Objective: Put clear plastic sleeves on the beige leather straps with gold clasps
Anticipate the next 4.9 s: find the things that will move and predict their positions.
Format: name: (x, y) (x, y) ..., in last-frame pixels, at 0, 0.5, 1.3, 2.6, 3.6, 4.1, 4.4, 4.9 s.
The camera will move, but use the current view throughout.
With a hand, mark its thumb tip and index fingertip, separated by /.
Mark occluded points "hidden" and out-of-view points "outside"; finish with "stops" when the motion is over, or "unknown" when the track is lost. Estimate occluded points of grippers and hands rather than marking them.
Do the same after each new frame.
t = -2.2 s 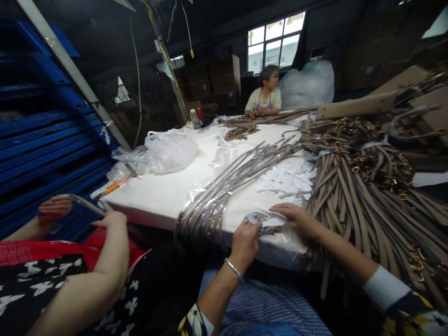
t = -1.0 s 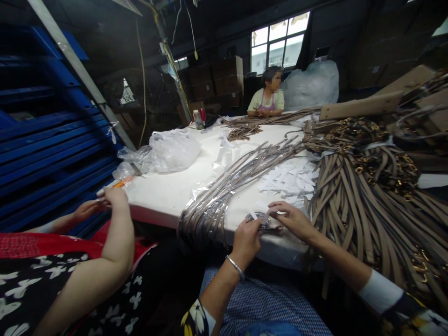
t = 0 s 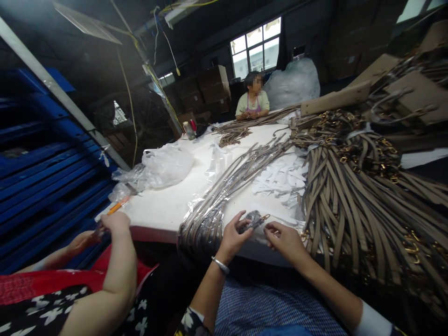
white paper strip: (283, 222) (279, 232) (269, 251) (268, 250) (268, 250) (268, 249) (267, 245) (271, 219)
left hand: (254, 229)/(247, 212) (251, 229)/(246, 215) (253, 227)/(253, 218) (258, 228)/(264, 224) (261, 228)/(248, 208) (260, 228)/(256, 212) (259, 225)/(258, 213) (260, 226)/(260, 214)
right hand: (264, 232)/(264, 232) (255, 227)/(252, 228) (253, 229)/(252, 221) (260, 224)/(257, 224) (261, 223)/(257, 221) (260, 222)/(257, 223) (257, 222)/(256, 225) (264, 231)/(266, 228)

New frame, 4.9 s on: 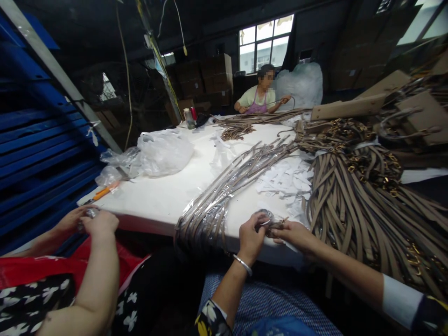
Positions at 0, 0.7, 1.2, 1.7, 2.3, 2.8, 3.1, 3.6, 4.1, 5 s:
beige strap with gold clasps in clear sleeve: (265, 219) (264, 217) (264, 216) (263, 215) (262, 215) (261, 216) (260, 217) (265, 215) (266, 220) (274, 208)
white paper strip: (279, 221) (279, 223) (269, 225) (267, 218) (266, 218) hidden hidden hidden hidden hidden
left hand: (266, 227)/(268, 215) (267, 227)/(265, 210) (267, 225)/(262, 209) (264, 225)/(265, 222) (264, 224)/(269, 223) (265, 224)/(269, 225) (264, 225)/(270, 225) (269, 223)/(269, 216) (268, 224)/(266, 216) (280, 212)/(270, 212)
right hand: (271, 232)/(273, 230) (282, 228)/(277, 225) (270, 224)/(272, 232) (268, 221)/(270, 226) (273, 220)/(268, 218) (269, 220)/(265, 221) (265, 216)/(264, 217) (266, 200)/(264, 205) (271, 226)/(263, 220) (280, 230)/(281, 208)

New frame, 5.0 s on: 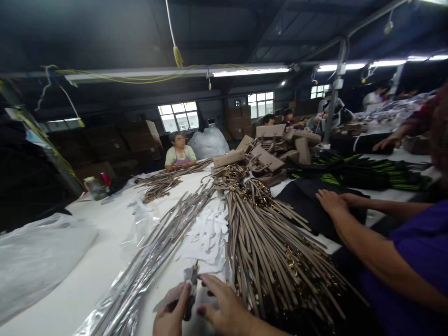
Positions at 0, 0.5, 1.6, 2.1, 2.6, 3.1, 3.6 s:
left hand: (193, 284)/(190, 286) (199, 284)/(202, 272) unknown

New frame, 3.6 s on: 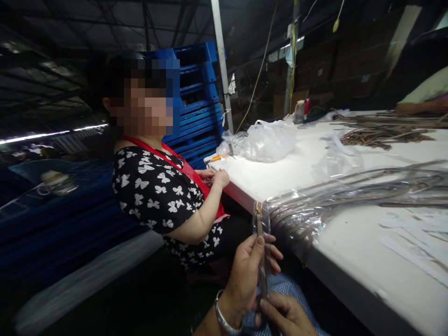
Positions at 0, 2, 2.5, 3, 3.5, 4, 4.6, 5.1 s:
beige strap with gold clasps in clear sleeve: (262, 275) hidden hidden (303, 267) (268, 272) (291, 267) (285, 271) (291, 274)
left hand: (261, 235)/(273, 239) (272, 194)/(276, 188) (280, 224)/(294, 221) (281, 288)/(289, 303) (249, 257)/(250, 266) (282, 276)/(293, 282) (267, 258)/(274, 279) (287, 285)/(292, 271)

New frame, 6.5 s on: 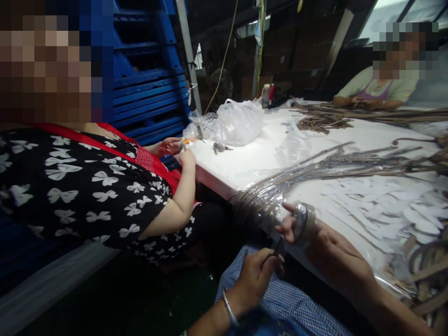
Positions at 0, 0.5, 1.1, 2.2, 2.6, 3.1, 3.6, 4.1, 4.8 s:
beige strap with gold clasps in clear sleeve: (301, 225) (282, 239) (273, 246) (336, 223) (333, 231) (344, 248) (342, 258) (331, 298) (362, 291)
left hand: (275, 254)/(284, 262) (257, 240)/(265, 260) (253, 233)/(258, 250) (307, 246)/(312, 255) (346, 261)/(340, 282) (338, 262)/(347, 282) (291, 258)/(290, 246) (308, 271)/(321, 270) (326, 261)/(335, 260)
right hand: (310, 234)/(285, 215) (280, 255)/(267, 235) (276, 257)/(277, 262) (356, 235)/(328, 218) (328, 245)/(314, 235) (348, 268)/(327, 260) (373, 282)/(351, 286) (359, 326)/outside (426, 311)/(376, 305)

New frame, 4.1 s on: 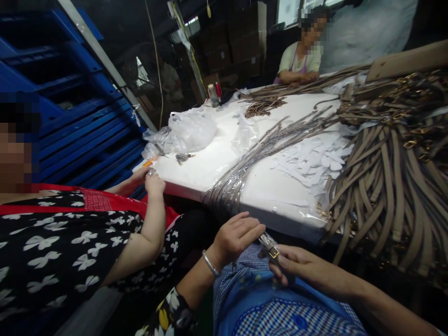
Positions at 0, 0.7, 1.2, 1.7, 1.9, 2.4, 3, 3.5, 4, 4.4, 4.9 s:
beige strap with gold clasps in clear sleeve: (268, 245) (280, 231) (294, 198) (274, 213) (274, 217) (284, 212) (279, 200) (272, 193) (279, 189) (275, 188) (265, 195)
left hand: (254, 234)/(265, 229) (263, 221)/(271, 217) (275, 227)/(284, 240) (271, 223)/(273, 239) (267, 225)/(275, 239) (265, 212)/(274, 214) (270, 214)/(273, 197) (263, 205)/(267, 189) (271, 196)/(278, 188) (268, 197)/(272, 187) (260, 201)/(269, 193)
right hand: (278, 255)/(274, 270) (298, 227)/(281, 237) (297, 204)/(283, 197) (274, 227)/(267, 224) (277, 236)/(265, 224) (284, 218)/(272, 212) (280, 201)/(272, 190) (272, 194)/(265, 184) (274, 192)/(268, 184) (272, 195)/(266, 186) (285, 204)/(280, 197)

